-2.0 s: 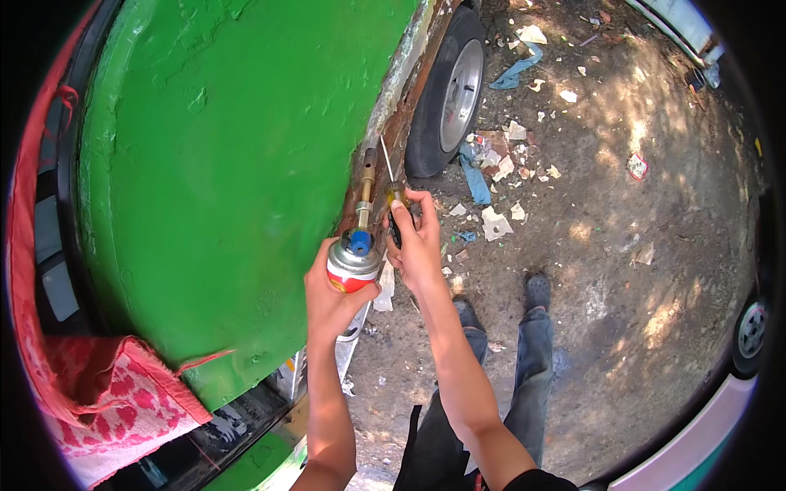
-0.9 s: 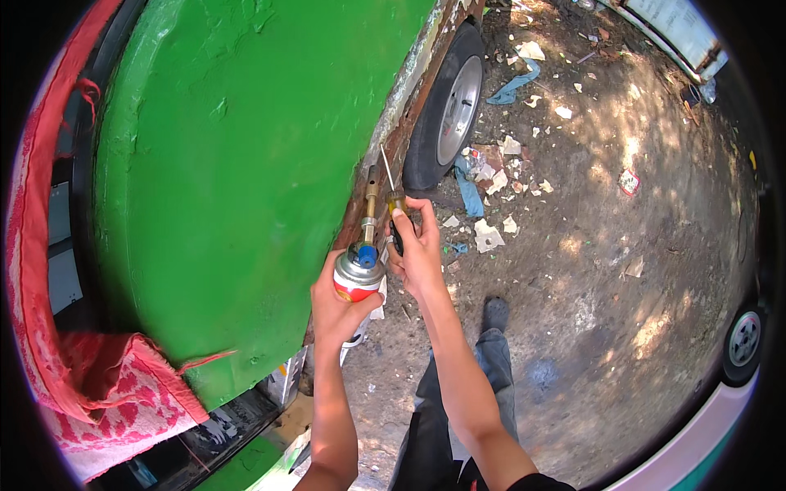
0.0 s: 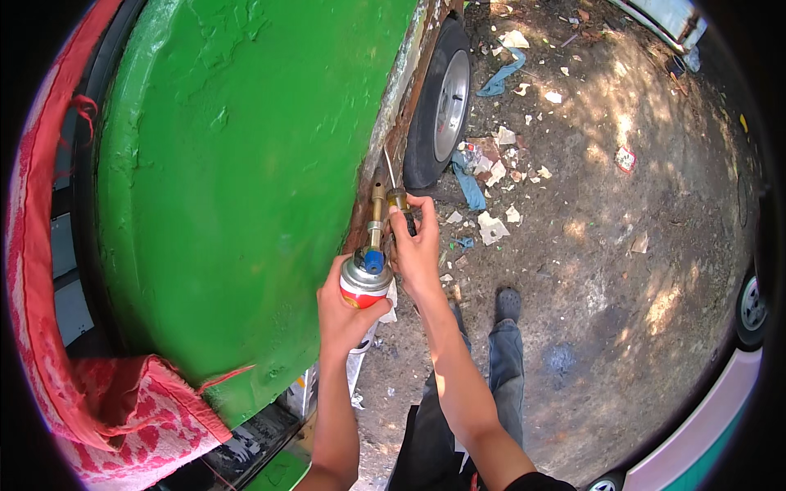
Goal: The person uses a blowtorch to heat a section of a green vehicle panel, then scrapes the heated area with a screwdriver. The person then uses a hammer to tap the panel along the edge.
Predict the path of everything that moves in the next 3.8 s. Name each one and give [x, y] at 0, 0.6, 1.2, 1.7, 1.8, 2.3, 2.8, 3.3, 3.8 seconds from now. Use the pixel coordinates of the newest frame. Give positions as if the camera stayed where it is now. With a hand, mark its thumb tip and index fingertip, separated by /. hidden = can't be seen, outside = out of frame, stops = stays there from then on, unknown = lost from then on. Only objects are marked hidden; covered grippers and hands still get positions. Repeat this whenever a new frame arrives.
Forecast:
blowtorch on red and white gas canister: [370, 265] [384, 266] [372, 269] [372, 282] [377, 286] [370, 282] [366, 288] [371, 285] [373, 285]
left hand: [389, 299]/[367, 262] [403, 302]/[378, 263] [392, 302]/[369, 264] [392, 312]/[368, 273] [395, 318]/[373, 277] [389, 315]/[367, 274] [386, 321]/[366, 280] [388, 324]/[371, 278] [388, 322]/[372, 277]

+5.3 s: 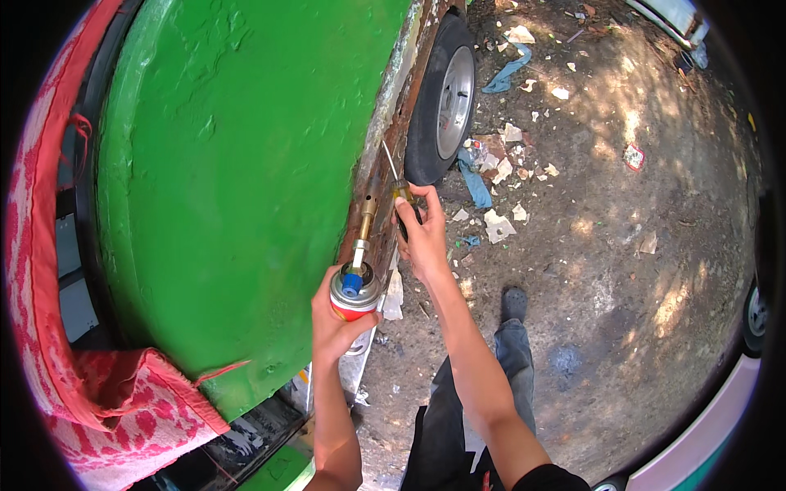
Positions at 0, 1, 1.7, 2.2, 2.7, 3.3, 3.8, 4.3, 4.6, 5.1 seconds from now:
blowtorch on red and white gas canister: hidden [356, 279] [361, 277] [364, 276] [363, 279] [364, 274] [362, 272] [365, 275] [362, 277] [379, 249]
screwdriver with yellow and black handle: [402, 194] [398, 196] [395, 201] [399, 187] [397, 191] [399, 184] [397, 186] [399, 188] [397, 187] [428, 210]
right hand: [397, 204]/[405, 195] [395, 203]/[402, 196] [392, 207]/[398, 201] [398, 195]/[405, 188] [396, 197]/[403, 191] [395, 191]/[404, 186] [394, 195]/[403, 188] [397, 196]/[404, 190] [394, 197]/[402, 189] [427, 216]/[434, 212]

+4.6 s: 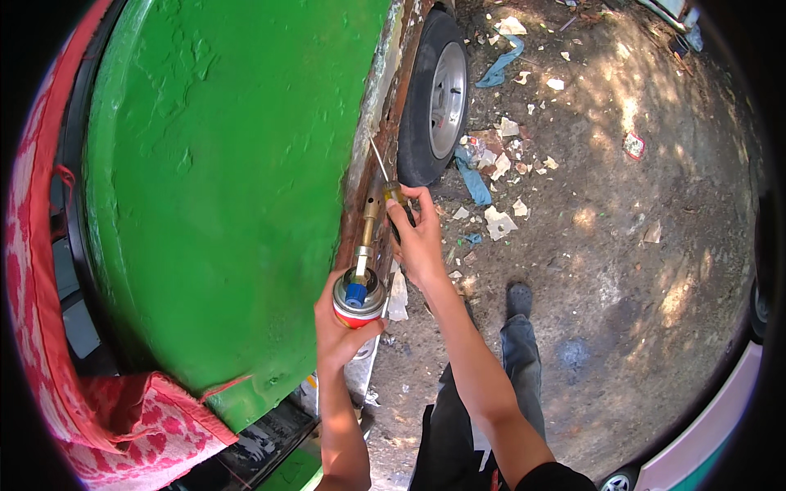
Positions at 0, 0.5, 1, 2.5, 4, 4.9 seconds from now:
blowtorch on red and white gas canister: [360, 286] [376, 257] [405, 223] [398, 226] [393, 252] [403, 219]
screwdriver with yellow and black handle: [392, 193] [425, 214] [490, 224] [520, 241] [513, 250] [522, 239]
left hand: [387, 321]/[363, 277] [400, 290]/[376, 253] [434, 250]/[405, 227] [427, 253]/[395, 224] [420, 277]/[391, 252] [430, 246]/[401, 218]
right hand: [389, 203]/[397, 195] [424, 220]/[431, 215] [490, 230]/[495, 226] [521, 249]/[525, 244] [514, 257]/[519, 253] [524, 246]/[527, 242]

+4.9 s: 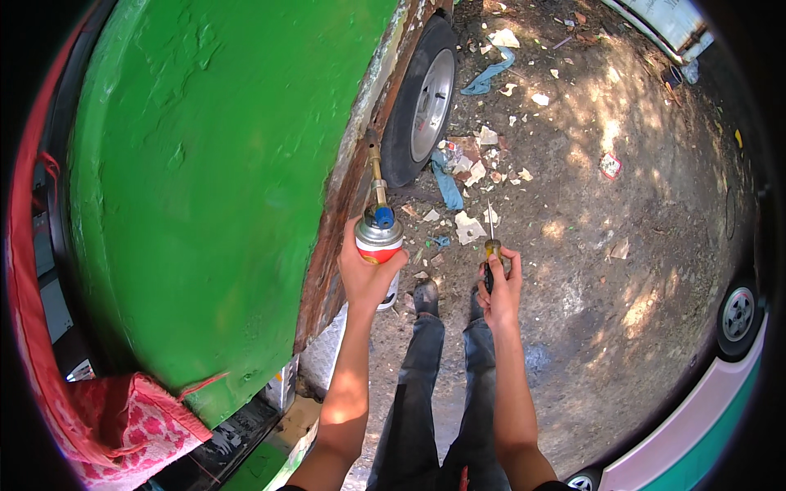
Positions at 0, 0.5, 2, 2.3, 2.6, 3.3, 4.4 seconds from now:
screwdriver with yellow and black handle: [493, 248] [500, 247] [506, 246] [503, 245] [503, 231] [507, 195] [505, 216]
left hand: [404, 250]/[378, 221] [413, 238]/[385, 212] [414, 236]/[385, 211] [413, 237]/[383, 212] [412, 236]/[383, 212] [414, 236]/[384, 211] [411, 246]/[381, 221]
right hand: [494, 256]/[497, 252] [501, 253]/[504, 249] [508, 253]/[510, 249] [505, 253]/[508, 248] [505, 240]/[507, 234] [509, 204]/[513, 197] [505, 227]/[509, 220]

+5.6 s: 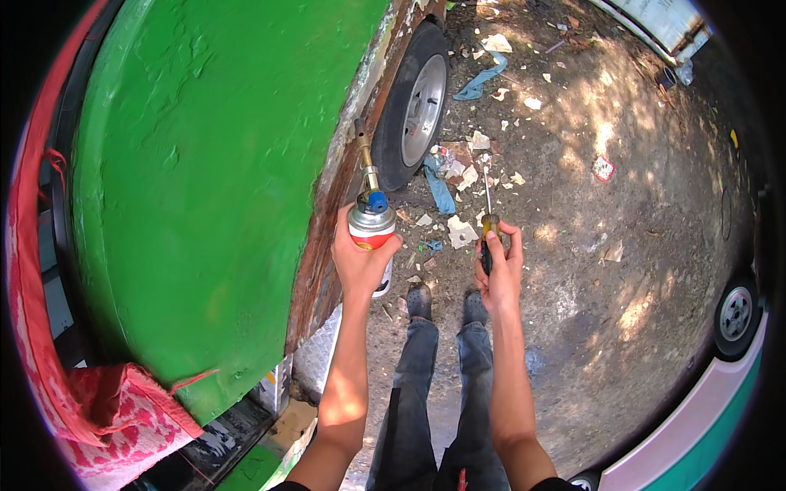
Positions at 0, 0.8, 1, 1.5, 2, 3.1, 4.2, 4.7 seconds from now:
blowtorch on red and white gas canister: [372, 209] [373, 194] [373, 193] [375, 198] [377, 204] [379, 208] [384, 212] [392, 216]

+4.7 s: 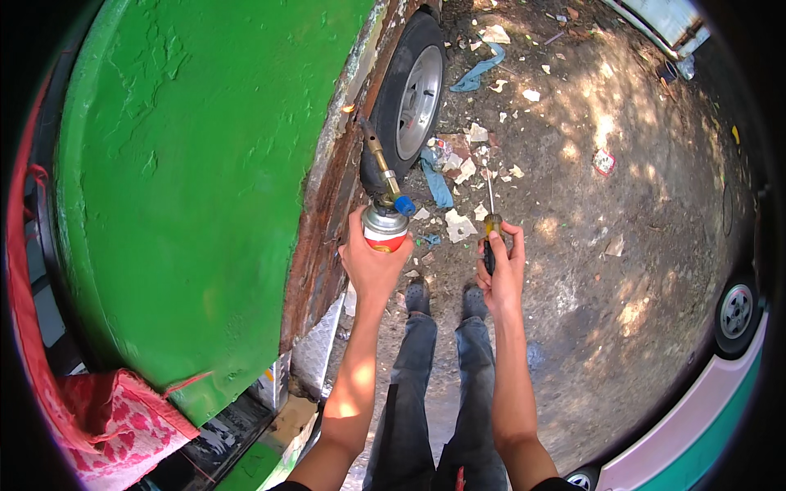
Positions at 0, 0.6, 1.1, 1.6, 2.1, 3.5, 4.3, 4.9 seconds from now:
blowtorch on red and white gas canister: [386, 212] [382, 230] [393, 247] [465, 270] [512, 349] [453, 413] [335, 483] [297, 488]
screwdriver with yellow and black handle: [493, 223] [495, 223] [499, 231] [599, 281] [638, 420] [564, 442] [436, 488] outside
left hand: [406, 235]/[370, 209] [408, 253]/[366, 225] [411, 272]/[374, 245] [470, 314]/[438, 260] [501, 392]/[479, 334] [456, 439]/[419, 406] outside/[329, 476] outside/[293, 481]
right hand: [494, 233]/[497, 227] [496, 232]/[499, 225] [501, 240]/[504, 235] [584, 300]/[574, 302] [597, 437]/[601, 422] [542, 444]/[529, 448] [427, 490]/[429, 485] outside

